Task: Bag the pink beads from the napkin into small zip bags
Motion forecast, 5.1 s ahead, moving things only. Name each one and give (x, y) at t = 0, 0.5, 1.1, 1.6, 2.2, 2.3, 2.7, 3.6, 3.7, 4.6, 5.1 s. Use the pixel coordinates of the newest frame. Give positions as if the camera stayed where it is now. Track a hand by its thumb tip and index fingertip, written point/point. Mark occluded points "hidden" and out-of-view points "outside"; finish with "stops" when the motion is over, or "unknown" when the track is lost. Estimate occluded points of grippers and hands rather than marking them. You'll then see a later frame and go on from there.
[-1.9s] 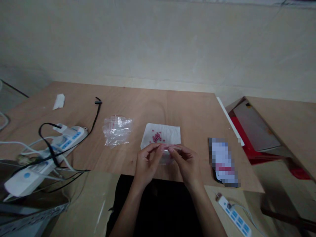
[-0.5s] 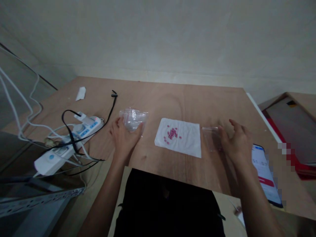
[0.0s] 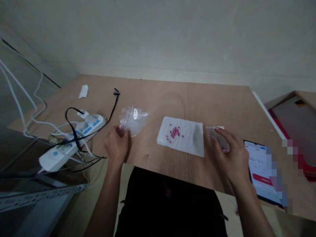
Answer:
small clear zip bag: (124, 129) (156, 139) (163, 141) (173, 147) (170, 151) (171, 153) (165, 164) (151, 164) (152, 165) (149, 160) (165, 148)
left hand: (127, 130)/(120, 128) (156, 139)/(158, 135) (165, 133)/(165, 145) (173, 144)/(174, 149) (172, 155)/(172, 168) (176, 163)/(175, 168) (170, 163)/(171, 157) (158, 163)/(156, 161) (159, 163)/(157, 162) (155, 158)/(154, 158) (174, 150)/(171, 143)
right hand: (213, 139)/(213, 131) (166, 143)/(161, 129) (183, 141)/(173, 136) (177, 144)/(177, 132) (177, 152)/(169, 155) (174, 157)/(171, 158) (182, 152)/(180, 153) (182, 134)/(178, 132) (176, 136)/(172, 136) (171, 139)/(165, 142) (168, 145)/(159, 147)

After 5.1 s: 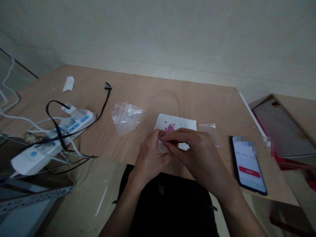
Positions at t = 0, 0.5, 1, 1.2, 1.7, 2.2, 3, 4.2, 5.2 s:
small clear zip bag: (162, 145) (183, 145) (190, 146) (190, 147) (189, 148) (187, 151) (189, 152) (212, 135) (217, 135)
pinch of pink beads: (162, 140) (174, 147) (185, 154) (187, 156) (186, 157) (185, 158) hidden hidden (225, 147)
left hand: (171, 147)/(168, 140) (195, 153)/(181, 139) (182, 137)/(180, 140) (181, 136)/(179, 143) (185, 142)/(183, 144) (186, 142)/(186, 146) (190, 149)/(193, 151) (133, 114)/(132, 112) (163, 144)/(160, 142)
right hand: (166, 141)/(158, 144) (191, 147)/(191, 148) (200, 143)/(201, 124) (202, 141)/(209, 120) (195, 142)/(195, 142) (191, 146)/(190, 145) (196, 151)/(192, 152) (212, 137)/(210, 130) (179, 136)/(184, 122)

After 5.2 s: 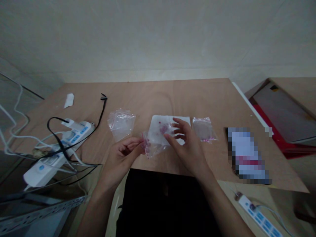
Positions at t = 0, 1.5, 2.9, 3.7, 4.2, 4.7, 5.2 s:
small clear zip bag: (154, 145) (151, 152) (144, 154) (159, 146) (160, 149) (167, 147) (168, 146)
left hand: (149, 145)/(148, 142) (169, 155)/(157, 137) (156, 152)/(151, 147) (174, 150)/(160, 134) (170, 153)/(160, 135) (159, 144)/(160, 145) (160, 140)/(161, 143)
right hand: (166, 135)/(171, 121) (173, 130)/(168, 129) (166, 119)/(165, 123) (158, 147)/(155, 151) (166, 147)/(165, 148) (175, 141)/(175, 131) (177, 142)/(180, 128)

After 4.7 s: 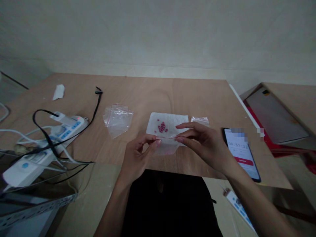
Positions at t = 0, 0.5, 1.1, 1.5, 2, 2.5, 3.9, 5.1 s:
small clear zip bag: (167, 145) (169, 144) (172, 150) (172, 152) (170, 154) (204, 127) stops
small clear zip bag: hidden hidden hidden hidden hidden hidden (160, 132) (145, 146)
pinch of pink beads: hidden hidden (171, 156) (180, 151) (192, 145) (205, 138) hidden hidden
left hand: (160, 142)/(160, 143) (161, 138)/(161, 141) (166, 145)/(165, 148) (171, 148)/(171, 149) (167, 149)/(170, 153) (116, 123)/(106, 120) (176, 158)/(160, 115) (157, 146)/(150, 141)
right hand: (177, 139)/(176, 130) (179, 140)/(182, 126) (177, 145)/(175, 145) (172, 149)/(174, 150) (178, 147)/(176, 151) (212, 116)/(212, 110) (164, 130)/(158, 140) (165, 122)/(161, 125)

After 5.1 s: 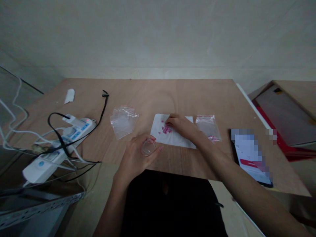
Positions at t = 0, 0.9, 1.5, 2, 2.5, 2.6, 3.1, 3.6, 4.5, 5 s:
small clear zip bag: (149, 147) (150, 145) (154, 140) (163, 146) (170, 143) (171, 142) (172, 146) (176, 149) (179, 151) (177, 148)
pinch of pink beads: hidden (165, 121) (152, 137) (160, 157) (176, 150) (176, 149) (178, 153) (180, 156) hidden hidden
left hand: (161, 147)/(155, 142) (162, 146)/(154, 140) (171, 144)/(156, 131) (156, 136)/(155, 133) (162, 137)/(158, 139) (163, 137)/(159, 139) (167, 140)/(164, 143) (171, 142)/(169, 144) (173, 145)/(173, 147) (173, 145)/(173, 148)
right hand: (169, 123)/(165, 126) (167, 123)/(164, 124) (154, 143)/(153, 143) (173, 143)/(171, 144) (178, 133)/(185, 119) (177, 135)/(180, 118) (175, 141)/(175, 140) (178, 142)/(177, 140) (181, 143)/(181, 148) (176, 145)/(177, 148)

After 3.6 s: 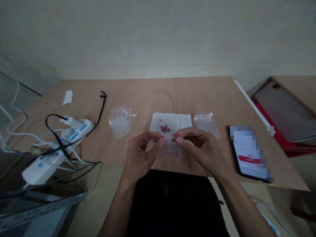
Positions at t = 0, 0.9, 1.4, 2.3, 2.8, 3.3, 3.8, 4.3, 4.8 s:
small clear zip bag: (170, 146) (174, 148) (173, 146) (204, 126) stops
small clear zip bag: hidden hidden hidden hidden (129, 115) (149, 123) (158, 134) (159, 130) (145, 129)
pinch of pink beads: (178, 154) hidden hidden (208, 137) (208, 137) hidden hidden hidden hidden
left hand: (168, 140)/(166, 142) (170, 143)/(170, 145) (170, 143)/(170, 146) (138, 120)/(122, 112) (137, 118)/(126, 114) (145, 117)/(146, 118) (158, 121)/(159, 124) (169, 136)/(163, 127) (156, 132)/(150, 127)
right hand: (174, 140)/(174, 138) (178, 141)/(178, 146) (172, 143)/(174, 146) (212, 114)/(211, 112) (214, 115)/(217, 110) (189, 112)/(184, 111) (166, 131)/(164, 132) (161, 129)/(162, 126) (167, 129)/(164, 128)

